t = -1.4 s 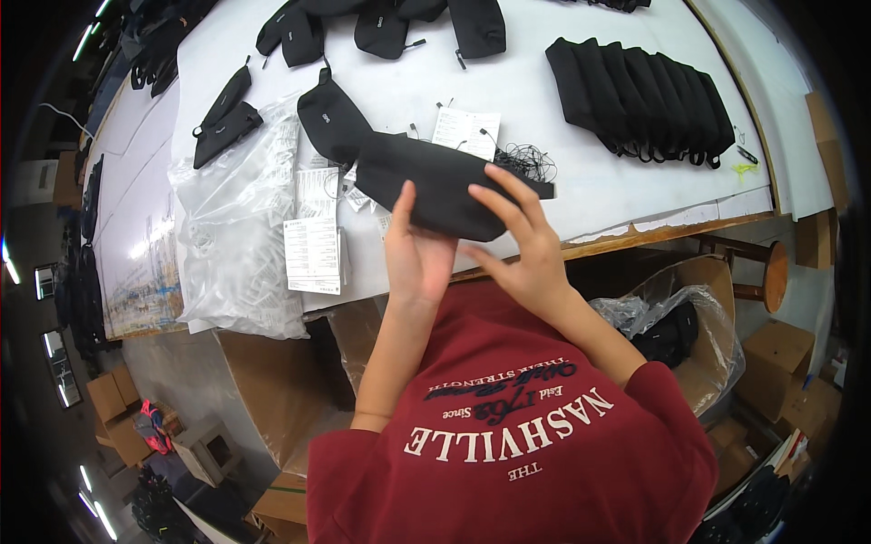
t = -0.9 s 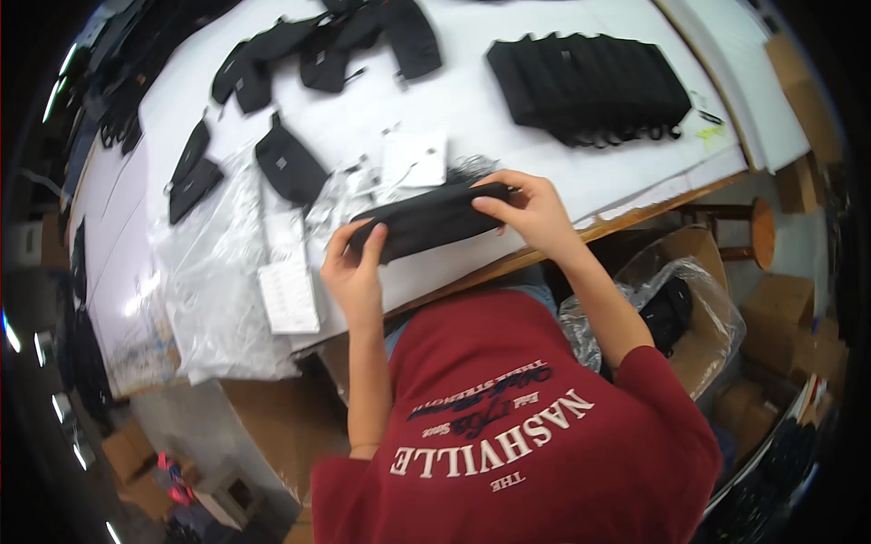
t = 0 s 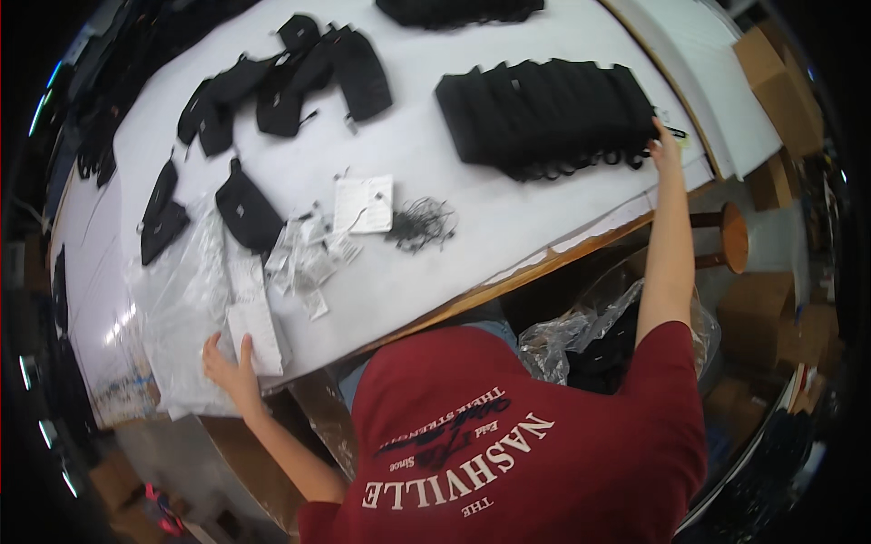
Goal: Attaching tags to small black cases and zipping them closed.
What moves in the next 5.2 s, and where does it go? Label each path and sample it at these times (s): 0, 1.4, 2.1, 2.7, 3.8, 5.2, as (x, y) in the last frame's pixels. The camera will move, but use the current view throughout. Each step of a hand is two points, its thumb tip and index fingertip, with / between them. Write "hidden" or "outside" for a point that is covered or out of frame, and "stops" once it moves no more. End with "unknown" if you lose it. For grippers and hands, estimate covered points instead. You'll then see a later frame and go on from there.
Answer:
black and white folded hang tag: (253, 335) (231, 324) (296, 306) (331, 305) (348, 300) (373, 312)
black tag string: hidden (434, 202) (339, 210) (353, 245) (348, 279) (365, 304)
left hand: (246, 339)/(213, 331) (216, 339)/(211, 333) (316, 311)/(288, 294) (336, 308)/(319, 295) (342, 319)/(328, 293) (362, 332)/(351, 306)
right hand: (652, 114)/(653, 118) (436, 198)/(438, 192) (352, 194)/(351, 193) (358, 251)/(359, 245) (353, 283)/(359, 281) (369, 312)/(368, 302)

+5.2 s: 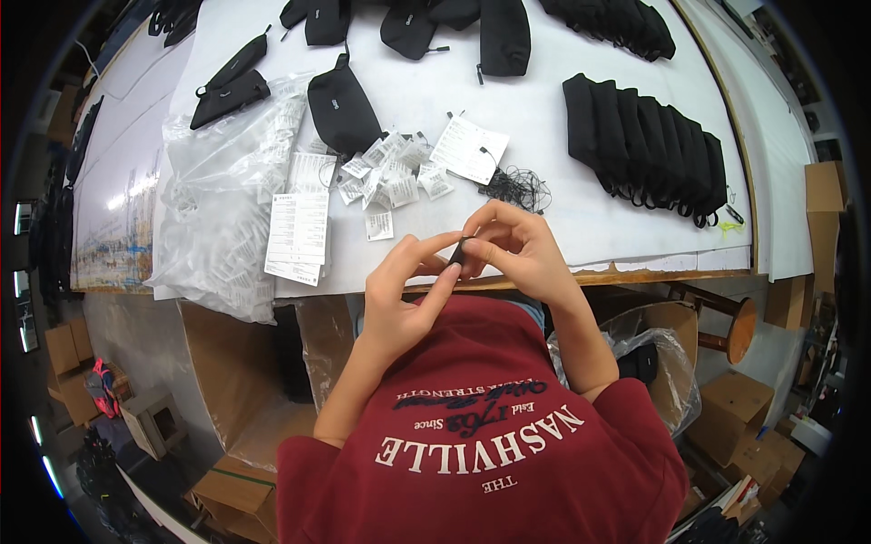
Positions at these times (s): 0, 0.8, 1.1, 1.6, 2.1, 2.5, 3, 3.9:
black zippered case: (343, 110) (348, 115) (358, 69) (452, 155) (452, 168) stops
black and white folded hang tag: (459, 253) (445, 251) (491, 244) (498, 223) (489, 239) (481, 253) (488, 258) (486, 266)
black tag string: (465, 239) (475, 238) (518, 236) (492, 208) (476, 232) (471, 228) (491, 232) (488, 256)
left hand: (449, 267)/(454, 235) (351, 73)/(331, 68) (438, 81)/(428, 69) (463, 220)/(455, 209) (457, 244)/(453, 237) (436, 227)/(434, 222) (465, 247)/(465, 242) (478, 266)/(474, 267)
right hand: (466, 248)/(466, 240) (482, 240)/(474, 244) (526, 237)/(516, 239) (499, 213)/(499, 213) (494, 237)/(494, 232) (493, 237)/(493, 227) (512, 236)/(517, 220) (497, 254)/(499, 237)

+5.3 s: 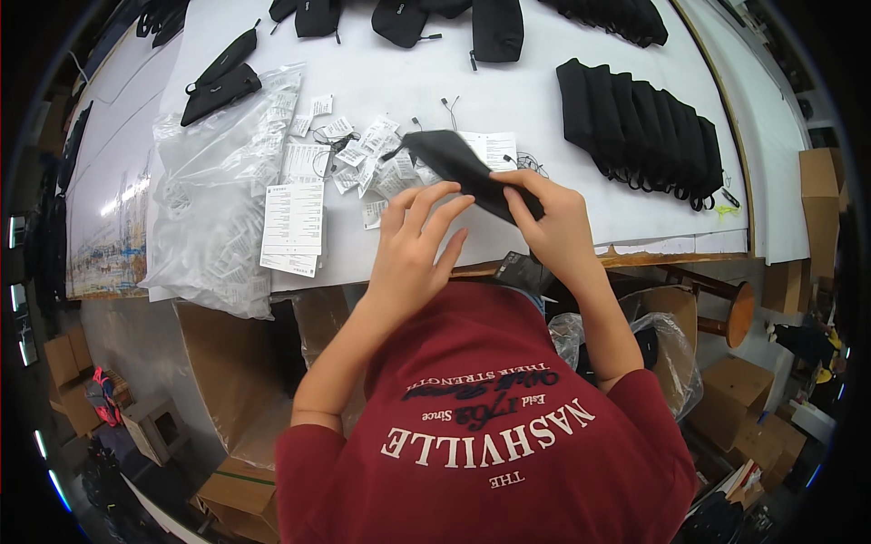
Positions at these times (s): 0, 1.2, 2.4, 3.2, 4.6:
black zippered case: (463, 170) (439, 217) (442, 233) (443, 232) (435, 223)
black and white folded hang tag: (523, 272) (473, 249) (579, 176) hidden hidden
left hand: (462, 232)/(467, 203) (433, 250)/(420, 240) (439, 265)/(433, 252) (437, 261)/(435, 235) (374, 197)/(377, 166)
right hand: (516, 188)/(507, 175) (471, 289)/(488, 214) (590, 166)/(572, 174) (465, 243)/(471, 234) (482, 244)/(483, 234)

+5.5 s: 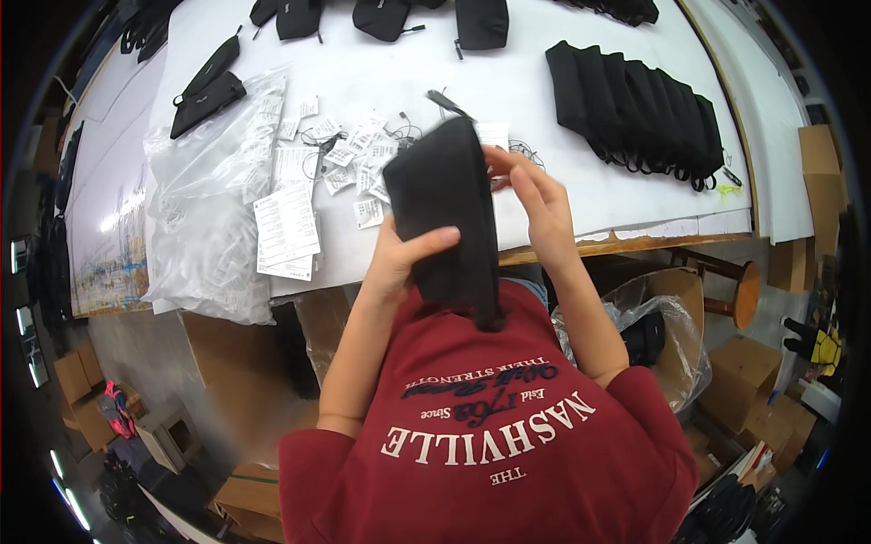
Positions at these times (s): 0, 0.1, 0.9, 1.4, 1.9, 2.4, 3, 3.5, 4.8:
black zippered case: (444, 215) (461, 223) (408, 185) (439, 181) (460, 200) (705, 145) (698, 128) (725, 146) (725, 146)
left hand: (455, 229)/(446, 195) (474, 238)/(465, 206) (396, 179)/(414, 174) (408, 190)/(420, 175) (411, 195)/(403, 190) (328, 208)/(336, 194) (293, 226)/(249, 215) (294, 204)/(241, 197) (266, 219)/(258, 206)
right hand: (507, 172)/(482, 155) (505, 152)/(494, 131) (464, 261)/(470, 250) (469, 228)/(478, 191) (513, 197)/(516, 186) (706, 155)/(703, 149) (713, 148)/(708, 153) (582, 165)/(588, 159) (591, 183)/(595, 178)

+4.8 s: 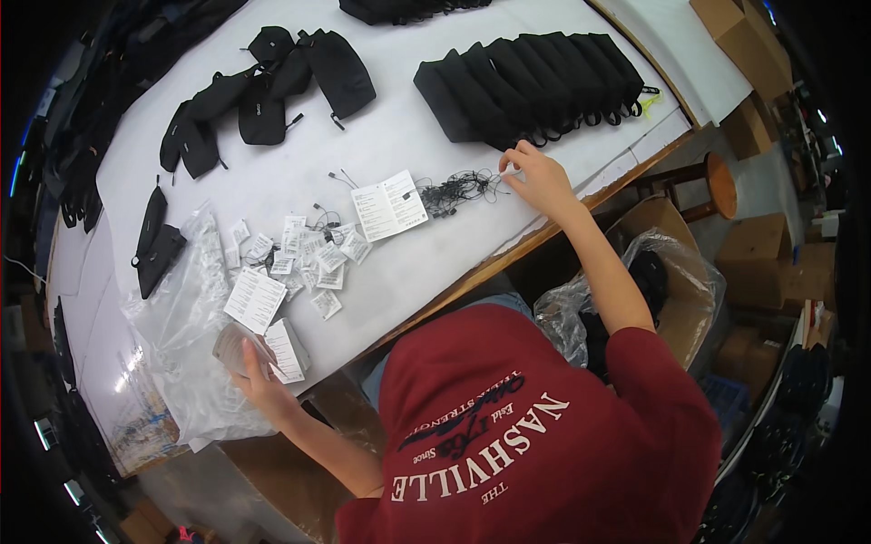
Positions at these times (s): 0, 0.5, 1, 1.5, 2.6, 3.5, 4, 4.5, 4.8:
black zippered case: (342, 72) (342, 72) (342, 72) (342, 72) (342, 72) (346, 67) (337, 148) (336, 171) (337, 170)
black and white folded hang tag: (242, 354) (258, 336) (354, 289) (354, 286) (409, 332) (393, 238) (391, 243) (395, 248) (400, 251)
black tag string: (498, 175) (516, 180) (412, 260) (411, 251) (396, 290) (422, 244) (425, 251) (414, 240) (402, 222)
left hand: (245, 345)/(236, 335) (284, 332)/(261, 316) (372, 282)/(346, 261) (340, 294)/(356, 269) (386, 296)/(391, 283) (359, 101)/(335, 100) (288, 174)/(287, 160) (378, 231)/(372, 226) (381, 231)/(376, 228)
right hand: (507, 178)/(509, 171) (526, 170)/(530, 171) (418, 253)/(421, 249) (417, 252)/(417, 251) (404, 289)/(407, 286) (425, 237)/(427, 249) (429, 230)/(430, 241) (418, 233)/(416, 244) (409, 227)/(405, 228)

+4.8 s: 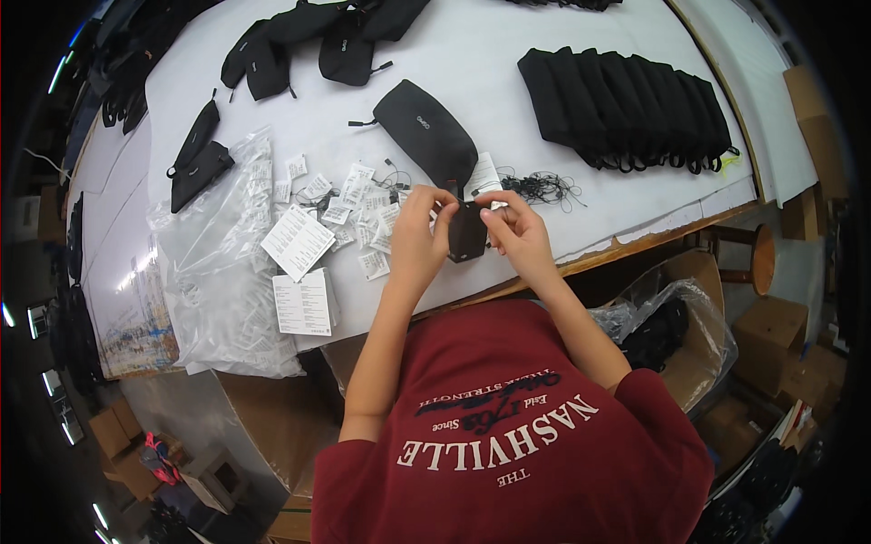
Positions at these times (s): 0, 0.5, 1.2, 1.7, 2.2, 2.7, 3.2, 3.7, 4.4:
black zippered case: (425, 132) (423, 132) (428, 131) (445, 161) (434, 171) stops
black and white folded hang tag: (467, 233) (490, 224) (525, 211) (504, 232) (478, 260) (476, 267) (482, 264) (483, 263) (491, 268)
black tag string: (476, 204) (472, 221) (518, 201) (481, 229) (479, 233) (472, 239) (469, 237) (469, 240) hidden
left hand: (453, 207)/(448, 203) (463, 213)/(461, 211) (460, 203)/(443, 204) (465, 233)/(464, 222) (442, 244)/(439, 234) (458, 252)/(452, 245) (460, 250)/(452, 245) (462, 251)/(454, 244) (489, 274)/(485, 270)
right hand: (483, 212)/(477, 211) (482, 232)/(478, 220) (531, 210)/(532, 209) (485, 234)/(484, 224) (508, 239)/(512, 231) (487, 232)/(478, 239) (484, 232)/(473, 236) (483, 238)/(477, 240) (458, 204)/(467, 192)

